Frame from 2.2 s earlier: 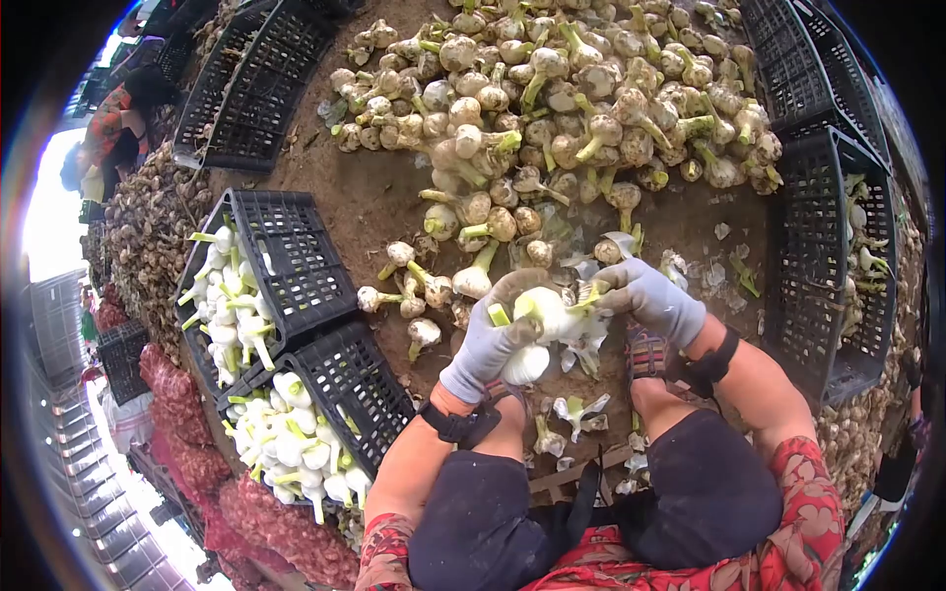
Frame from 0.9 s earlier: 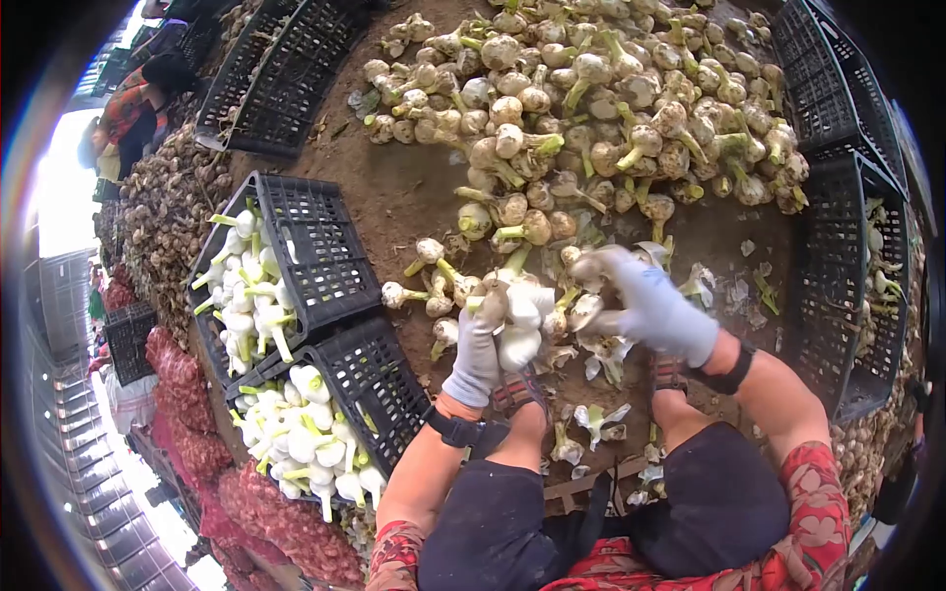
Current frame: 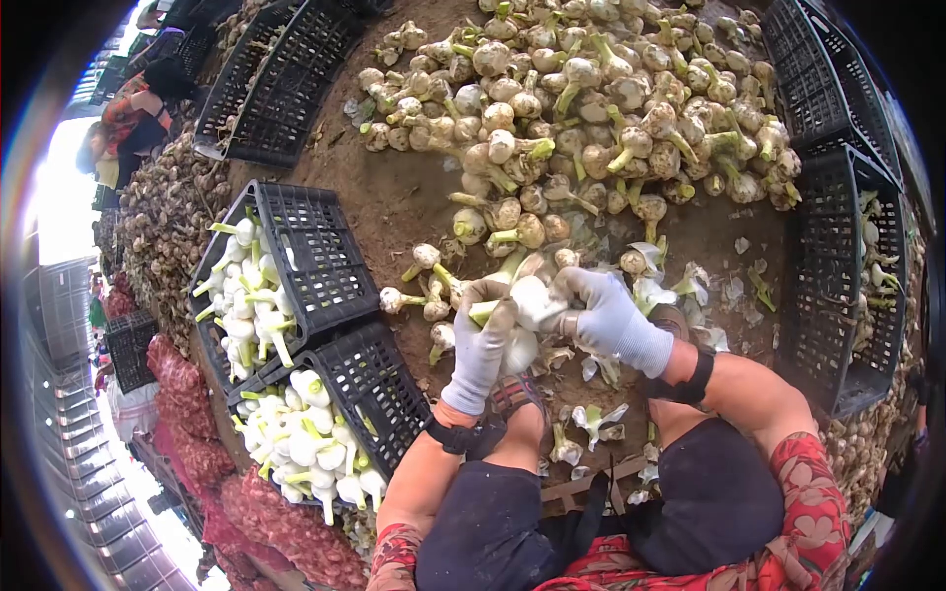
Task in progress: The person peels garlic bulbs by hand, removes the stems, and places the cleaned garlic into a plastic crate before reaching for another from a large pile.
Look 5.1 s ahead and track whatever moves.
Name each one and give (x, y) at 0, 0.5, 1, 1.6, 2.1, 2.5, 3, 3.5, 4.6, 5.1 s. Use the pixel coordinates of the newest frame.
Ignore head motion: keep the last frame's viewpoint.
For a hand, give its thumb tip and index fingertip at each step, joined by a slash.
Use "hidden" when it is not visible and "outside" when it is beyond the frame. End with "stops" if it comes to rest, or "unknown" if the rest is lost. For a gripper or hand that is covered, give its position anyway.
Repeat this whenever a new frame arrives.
white garlic bulb with green stem: (529, 301) (515, 325) (493, 295) (263, 403) (279, 389) stops
peeled white garlic bulb: (519, 350) (512, 369) (498, 346) hidden hidden hidden hidden hidden hidden hidden
garlic bulb with thick green stem: (500, 278) (500, 278) (500, 278) (500, 278) (500, 278) (532, 305) (583, 306) (552, 282) (542, 285) (534, 301)
left hand: (511, 301)/(510, 292) (475, 296)/(529, 290) (455, 283)/(477, 272) (279, 398)/(257, 384) (376, 318)/(358, 298) (545, 328)/(524, 284) (602, 335)/(568, 276) (530, 268)/(554, 253) (538, 286)/(526, 253) (517, 285)/(529, 272)
right hand: (542, 331)/(550, 298) (625, 245)/(603, 224) (564, 399)/(549, 372) (593, 384)/(574, 368) (597, 392)/(583, 377) (592, 332)/(591, 307) (597, 283)/(584, 281) (591, 302)/(575, 284) (571, 315)/(578, 299) (607, 318)/(599, 263)

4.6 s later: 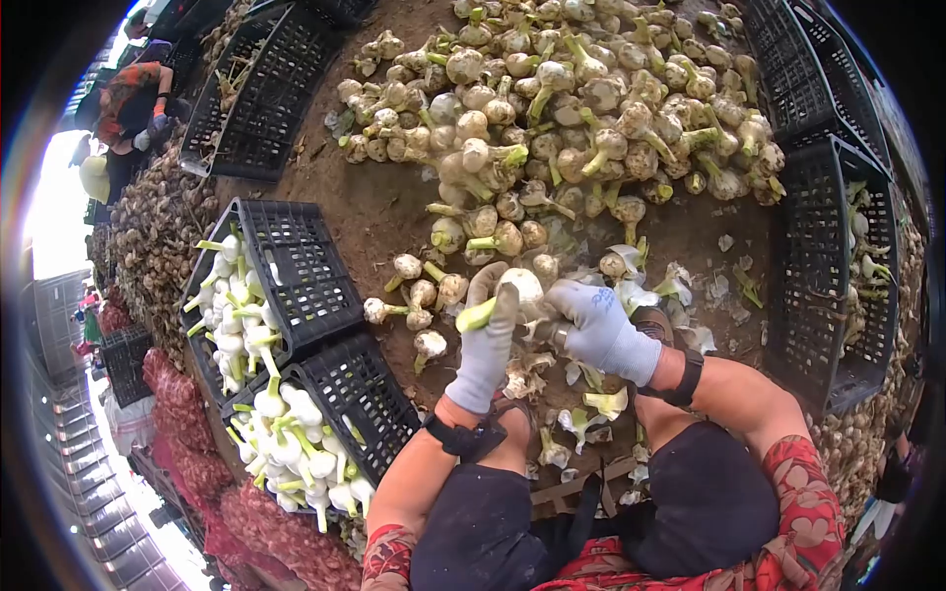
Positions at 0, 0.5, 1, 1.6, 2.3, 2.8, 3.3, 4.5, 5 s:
garlic bulb with thick green stem: (516, 294) (507, 311) (523, 323) (528, 330) (485, 295) (344, 334) (258, 473) hidden hidden
garlic bulb with long green stem: (630, 211) (630, 211) (630, 211) (630, 211) (630, 211) (630, 211) (630, 210) (536, 290) (560, 282)
left hand: (511, 295)/(499, 262) (487, 296)/(502, 282) (509, 314)/(519, 291) (506, 318)/(512, 275) (441, 282)/(489, 278) (328, 349)/(329, 327) (254, 468)/(247, 464) (555, 304)/(519, 253) (584, 313)/(537, 254)
right hand: (545, 323)/(552, 306) (582, 324)/(574, 269) (551, 299)/(545, 302) (559, 320)/(567, 313) (513, 332)/(514, 338) (609, 354)/(605, 337) (621, 237)/(651, 209) (591, 323)/(583, 290) (570, 264)/(561, 254)

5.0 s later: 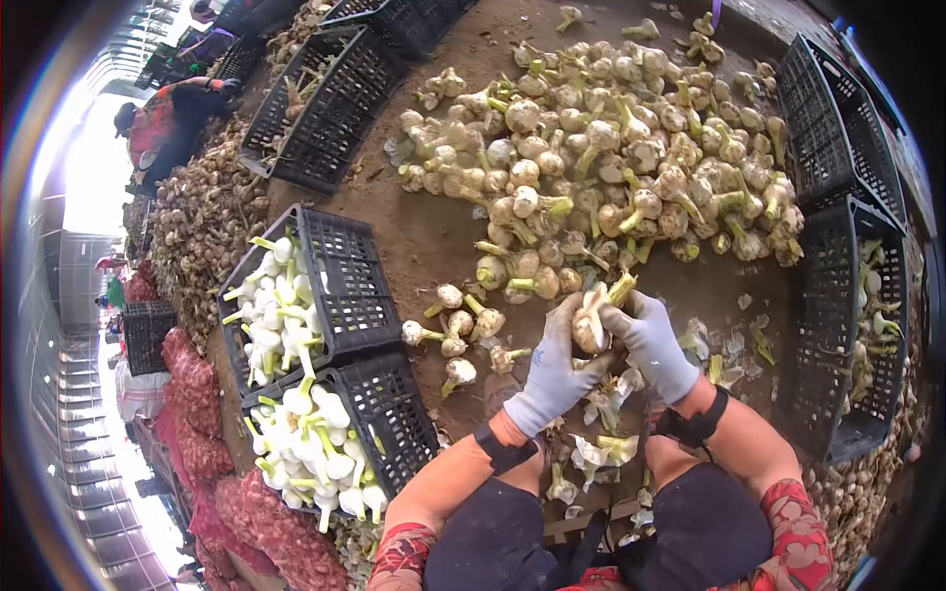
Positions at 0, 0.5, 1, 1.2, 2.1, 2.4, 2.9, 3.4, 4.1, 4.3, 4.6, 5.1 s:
garlic bulb with long green stem: (591, 325) (584, 330) (557, 349) (544, 352) (563, 351) (559, 331) (571, 345) (547, 339) (559, 335) (566, 351) (559, 338) (562, 347)
left hand: (608, 354)/(573, 298) (557, 324)/(588, 316) (537, 327)/(568, 327) (526, 327)/(558, 334) (543, 323)/(562, 329) (565, 349)/(546, 303) (551, 343)/(578, 321) (549, 349)/(540, 309) (567, 347)/(552, 308) (569, 358)/(562, 316) (565, 349)/(552, 313) (551, 331)/(567, 310)
right hand: (601, 309)/(595, 300) (602, 324)/(593, 314) (618, 324)/(608, 312) (683, 322)/(693, 278) (592, 348)/(589, 334) (596, 340)/(595, 316) (587, 349)/(576, 332) (580, 369)/(587, 342) (591, 341)/(588, 327) (598, 324)/(597, 313) (590, 346)/(590, 339) (593, 342)/(591, 336)

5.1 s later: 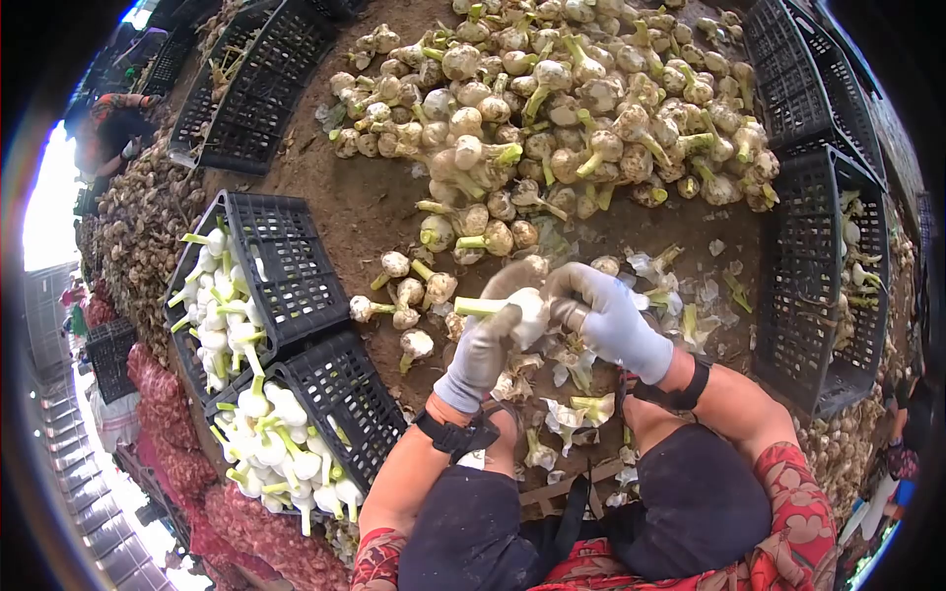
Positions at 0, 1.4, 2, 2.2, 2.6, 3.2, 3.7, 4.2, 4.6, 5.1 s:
garlic bulb with long green stem: (522, 315) (490, 333) (300, 464) (315, 460) stops
garlic bulb with green stem: (415, 346) (415, 346) (415, 346) (415, 346) (415, 343) (550, 293) (537, 309) (522, 288) (519, 306) (512, 303)
left hand: (507, 295)/(524, 268) (487, 306)/(486, 279) (316, 449)/(285, 424) (333, 465)/(297, 430) (430, 344)/(405, 348) (552, 326)/(536, 268) (554, 331)/(517, 278) (528, 315)/(510, 260) (508, 324)/(519, 274) (516, 333)/(512, 269)
right hand: (557, 303)/(554, 296) (558, 267)/(558, 272) (549, 325)/(541, 308) (569, 329)/(568, 315) (602, 312)/(610, 286) (556, 279)/(547, 264) (556, 290)/(545, 287) (547, 319)/(537, 306) (594, 253)/(589, 245) (557, 327)/(558, 274)

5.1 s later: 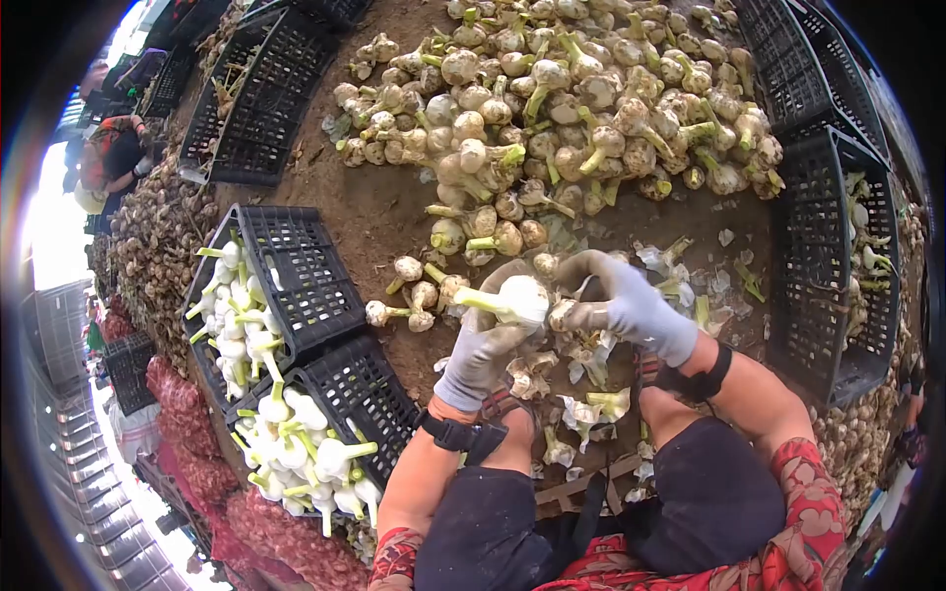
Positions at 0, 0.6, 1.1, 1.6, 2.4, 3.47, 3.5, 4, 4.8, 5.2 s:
garlic bulb with green stem: (520, 301) (537, 316) (542, 309) (515, 292) (573, 350) (552, 297) (554, 298) (539, 307) (234, 492) (261, 498)
left hand: (525, 330)/(520, 268) (539, 339)/(542, 289) (553, 323)/(532, 286) (482, 283)/(513, 261) (555, 361)/(576, 319) (528, 316)/(535, 295) (530, 320)/(535, 295) (513, 335)/(514, 310) (251, 511)/(242, 504) (295, 512)/(283, 505)
right hand: (565, 323)/(565, 271) (557, 303)/(549, 296) (569, 291)/(559, 281) (554, 321)/(539, 306) (570, 233)/(551, 225) (588, 255)/(590, 246) (592, 243)/(593, 238) (653, 239)/(658, 235) (607, 323)/(601, 302) (605, 322)/(596, 306)

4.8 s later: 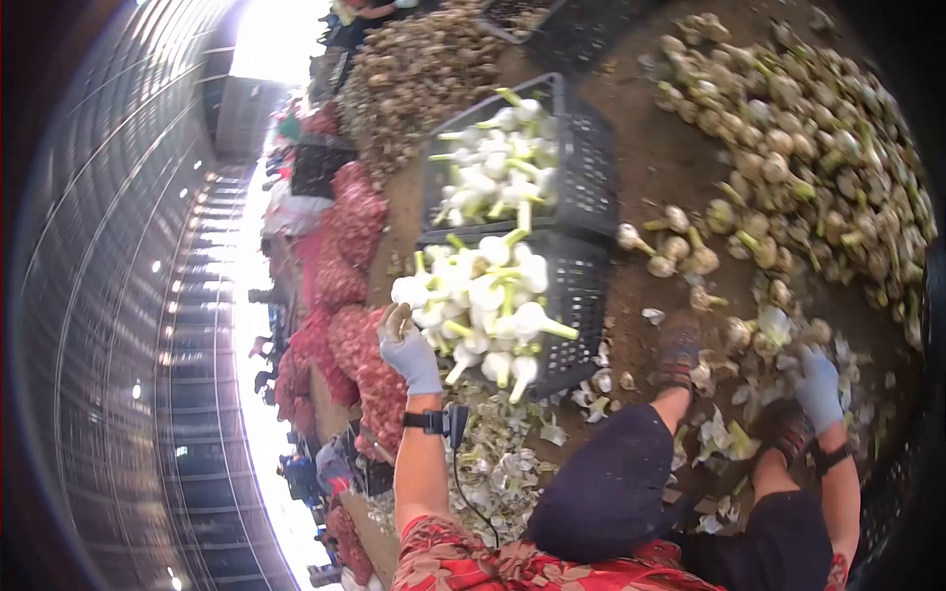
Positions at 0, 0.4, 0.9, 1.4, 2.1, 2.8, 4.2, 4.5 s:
garlic bulb with green stem: (409, 293) (424, 314) hidden hidden hidden hidden hidden hidden
garlic bulb with short green stem: (739, 332) (739, 332) (739, 332) (742, 331) (777, 285) (758, 283) (763, 305) (762, 316)
left hand: (409, 317)/(406, 306) (445, 344)/(440, 332) (458, 299)/(448, 284) (737, 354)/(745, 321) (780, 322)/(782, 270) (746, 244)/(777, 268) (762, 299)/(769, 295) (758, 299)/(768, 289)
right hand: (792, 373)/(798, 353) (791, 372)/(794, 353) (815, 384)/(817, 367) (827, 359)/(842, 327) (789, 283)/(785, 275) (791, 307)/(784, 285) (764, 330)/(782, 287) (781, 322)/(778, 301)

